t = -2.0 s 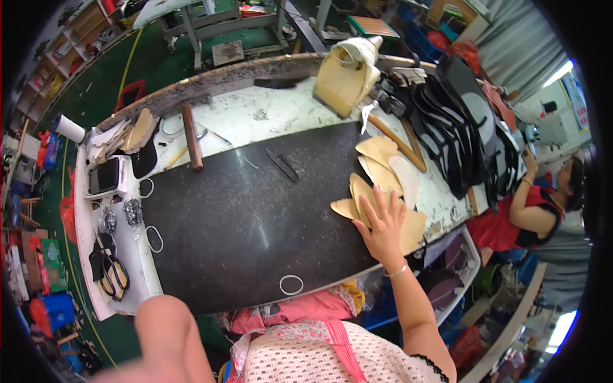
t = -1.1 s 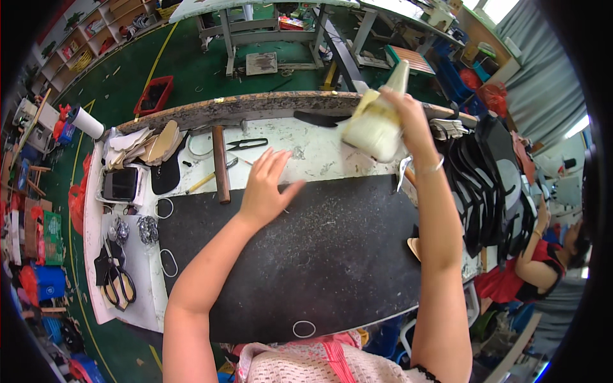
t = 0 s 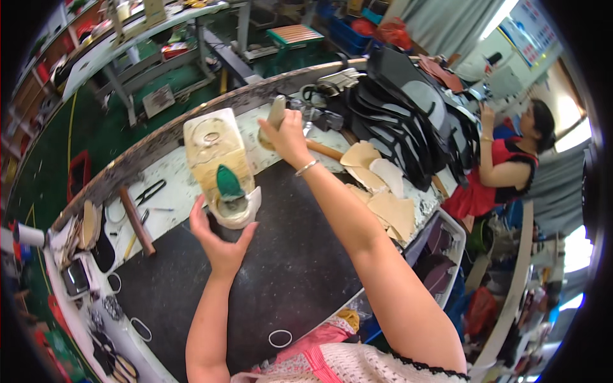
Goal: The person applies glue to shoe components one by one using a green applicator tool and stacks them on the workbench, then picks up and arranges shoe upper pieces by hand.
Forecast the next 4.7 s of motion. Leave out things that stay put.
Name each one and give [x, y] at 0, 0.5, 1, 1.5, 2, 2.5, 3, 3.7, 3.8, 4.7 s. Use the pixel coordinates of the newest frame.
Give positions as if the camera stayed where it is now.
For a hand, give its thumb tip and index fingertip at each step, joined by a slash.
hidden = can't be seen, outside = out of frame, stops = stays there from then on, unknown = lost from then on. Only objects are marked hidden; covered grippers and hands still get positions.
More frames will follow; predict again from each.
green glue brush: [228, 182] [228, 182] [228, 182] [228, 182] [243, 183] [164, 294] [242, 310] [284, 290] [289, 274] [273, 290]
stack of dark shoe uppers: [410, 84] [402, 75] [425, 55] [238, 323] [232, 323] [232, 320] [232, 321] [238, 322] [240, 322] [223, 319]
dark shoe upper with white patch: hidden hidden hidden [259, 344] [251, 340] [245, 332] [245, 333] [243, 336] [244, 337] [233, 329]
left hand: [251, 224]/[197, 201] outside [335, 330]/[323, 300] [217, 335]/[202, 320] [275, 352]/[273, 349] [269, 341]/[272, 338] [263, 341]/[273, 343] [258, 348]/[268, 347] [257, 351]/[265, 349] [268, 342]/[255, 356]
right hand: [259, 121]/[283, 113] [408, 106]/[430, 71] [438, 108]/[457, 70] [258, 307]/[241, 257] [243, 178]/[250, 175] [166, 298]/[171, 295] [240, 325]/[235, 308] [286, 301]/[280, 288] [289, 289]/[286, 275] [281, 329]/[271, 311]

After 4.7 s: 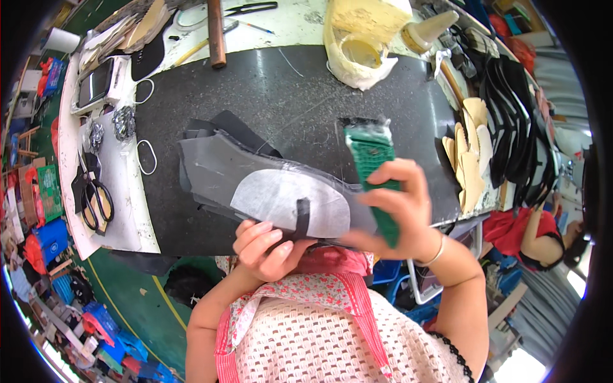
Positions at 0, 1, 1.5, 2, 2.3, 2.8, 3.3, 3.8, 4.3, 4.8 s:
green glue brush: [375, 172] [237, 12] [402, 7] [385, 37] [385, 37] [385, 37] [383, 36] [320, 129] [219, 145] [291, 114]
black thread snips: [252, 8] hidden hidden hidden hidden [280, 64] [404, 131] stops
stack of dark shoe uppers: [268, 182] [276, 194] [276, 194] [276, 194] [276, 194] [276, 194] [276, 194] [273, 194] [278, 195] [280, 197]
dark shoe upper with white patch: [290, 199] [181, 37] [194, 5] [200, 11] [220, 6] [209, 13] stops
dark shoe upper with white patch: hidden [284, 221] [284, 221] [284, 221] [284, 221] [284, 221] [284, 221] [290, 215] stops
left hand: [308, 237]/[294, 248] [169, 55]/[161, 54] [214, 82]/[186, 64] [230, 31]/[233, 22] [231, 8]/[228, 7] [244, 24]/[233, 17] [228, 65]/[226, 57] [307, 245]/[309, 235] [307, 236]/[307, 230] [306, 240]/[308, 235]
right hand: [350, 227]/[364, 197] [259, 67]/[242, 53] [386, 3]/[393, 6] [383, 24]/[406, 23] [261, 41]/[264, 38] [304, 84]/[306, 71] [378, 42]/[399, 36] [327, 107]/[340, 118] [217, 156]/[227, 139] [283, 112]/[311, 97]

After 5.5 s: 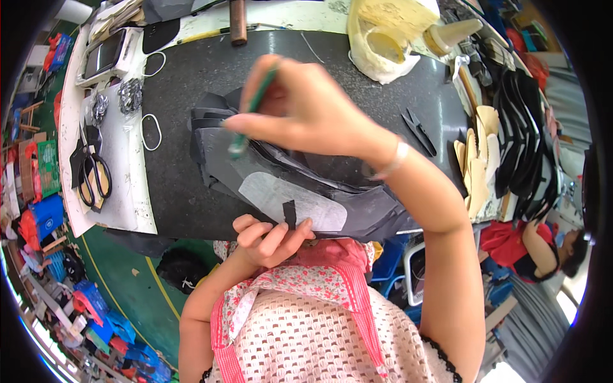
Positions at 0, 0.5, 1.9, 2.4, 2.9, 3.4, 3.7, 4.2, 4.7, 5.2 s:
green glue brush: [253, 107] [368, 171] [413, 107] [288, 16] outside [398, 44] [346, 77] [322, 131] [405, 157] [387, 128]
stack of dark shoe uppers: [287, 184] [289, 183] [287, 185] [286, 166] [286, 166] [286, 166] [290, 167] [290, 170] [296, 176] [303, 155]
dark shoe upper with white patch: [292, 200] [290, 202] [294, 130] [214, 66] outside stops
dark shoe upper with white patch: hidden hidden hidden [307, 192] [307, 192] [307, 192] [306, 191] [302, 189] [297, 194] [308, 151]
left hand: [310, 228]/[311, 227] [308, 233]/[305, 224] [327, 217]/[337, 200] [170, 81]/[185, 67] [199, 13]/[180, 22] [314, 226]/[313, 201] [308, 229]/[322, 220] [302, 219]/[319, 212] [294, 220]/[308, 218] [323, 192]/[330, 178]
right hand: [244, 121]/[264, 104] [355, 187]/[359, 170] [400, 172]/[407, 164] [282, 91]/[282, 54] [283, 6]/outside [403, 40]/[413, 45] [357, 61]/[364, 75] [312, 154]/[331, 136] [390, 175]/[400, 158] [352, 200]/[362, 172]

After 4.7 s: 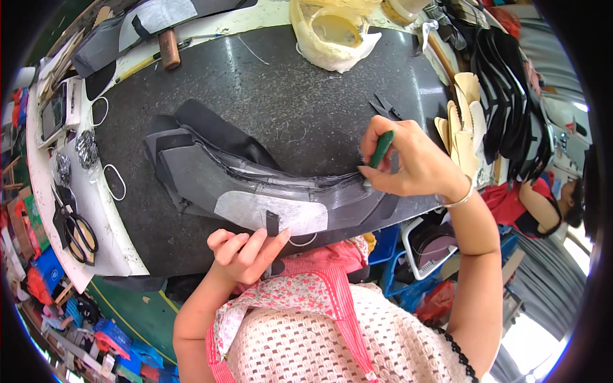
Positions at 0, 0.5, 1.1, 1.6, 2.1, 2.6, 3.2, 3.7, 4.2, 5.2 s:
green glue brush: [379, 153] [352, 127] [381, 52] outside [345, 16] [232, 91] [342, 159] [373, 133] [370, 169] [347, 134]
stack of dark shoe uppers: [268, 190] [269, 170] [269, 170] [269, 170] [269, 170] [266, 178] [267, 175] [268, 174] [261, 175] [235, 189]
dark shoe upper with white patch: [271, 212] [268, 173] [211, 156] [146, 33] [154, 31] stops
dark shoe upper with white patch: hidden hidden [282, 198] [282, 198] [282, 198] [284, 193] [280, 193] [278, 196] [282, 195] [278, 150]
left hand: [275, 237]/[288, 235] [294, 211]/[294, 202] [243, 215]/[227, 182] [126, 50]/[129, 46] [291, 229]/[291, 208] [284, 226]/[300, 212] [281, 223]/[293, 214] [276, 228]/[291, 219] [230, 195]/[219, 180] [300, 228]/[313, 212]
right hand: [366, 174]/[374, 154] [327, 213]/[332, 183] [336, 170]/[325, 152] [189, 30]/[176, 15] [352, 11]/[364, 12] [215, 124]/[230, 100] [327, 177]/[336, 159] [348, 145]/[362, 133] [344, 185]/[362, 176] [336, 193]/[336, 181]

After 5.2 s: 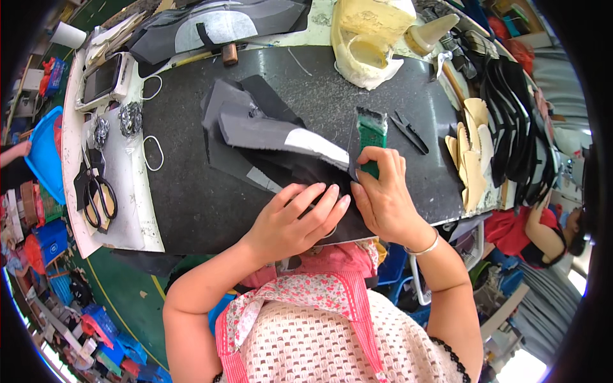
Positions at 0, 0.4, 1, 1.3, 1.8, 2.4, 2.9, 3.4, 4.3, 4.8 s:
green glue brush: [371, 140] [430, 139] [293, 49] outside [393, 25] [276, 85] [353, 156] [350, 149] [279, 42] [315, 25]
stack of dark shoe uppers: [268, 177] [291, 155] [286, 162] [286, 162] [286, 162] [285, 159] [287, 164] [308, 187] stops
dark shoe upper with white patch: [311, 147] [331, 172] [232, 108] [205, 41] [212, 33] stops
dark shoe upper with white patch: hidden hidden [286, 168] [286, 168] [286, 168] [288, 170] [285, 172] [286, 166] [221, 90] [215, 59]
left hand: [322, 219]/[336, 203] [315, 220]/[325, 203] [202, 145]/[191, 118] [177, 58]/[174, 46] [215, 98]/[178, 79] [299, 207]/[312, 193] [295, 211]/[306, 195] [297, 213]/[299, 201] [185, 100]/[179, 85] [190, 94]/[145, 88]
right hand: [357, 190]/[359, 179] [404, 204]/[405, 188] [299, 119]/[289, 96] [253, 47]/[241, 29] [376, 27]/[383, 27] [264, 96]/[274, 85] [342, 170]/[354, 158] [329, 215]/[337, 180] [285, 105]/[281, 89] [305, 89]/[291, 57]

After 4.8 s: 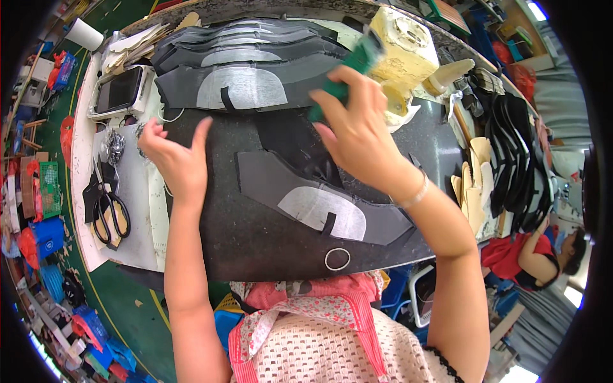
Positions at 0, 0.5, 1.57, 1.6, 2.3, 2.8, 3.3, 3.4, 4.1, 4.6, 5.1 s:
green glue brush: [350, 72] [411, 78] [411, 82] [411, 82] [411, 82] [411, 82] [411, 82] [411, 82] [425, 85] [277, 151] [340, 194]
stack of dark shoe uppers: [512, 153] [512, 153] [509, 145] [510, 145] [539, 175] [325, 250] [303, 239] [304, 234] [309, 234] stops
left hand: [215, 122]/[168, 111] [281, 207]/[275, 191] [261, 212]/[259, 184] [265, 214]/[265, 187] [447, 270]/[459, 196] [275, 274]/[301, 249] [274, 267]/[228, 245] [298, 276]/[251, 259] [344, 280]/[349, 268] [346, 279]/[349, 270] [343, 283]/[343, 269]
right hand: [331, 131]/[322, 100] [400, 76]/[416, 76] [518, 161]/[526, 161] [519, 161]/[527, 162] [520, 264]/[533, 265] [394, 318]/[430, 279] [353, 258]/[360, 235] [358, 255]/[367, 236] [420, 79]/[428, 86] [276, 151]/[280, 147] [326, 200]/[348, 192]

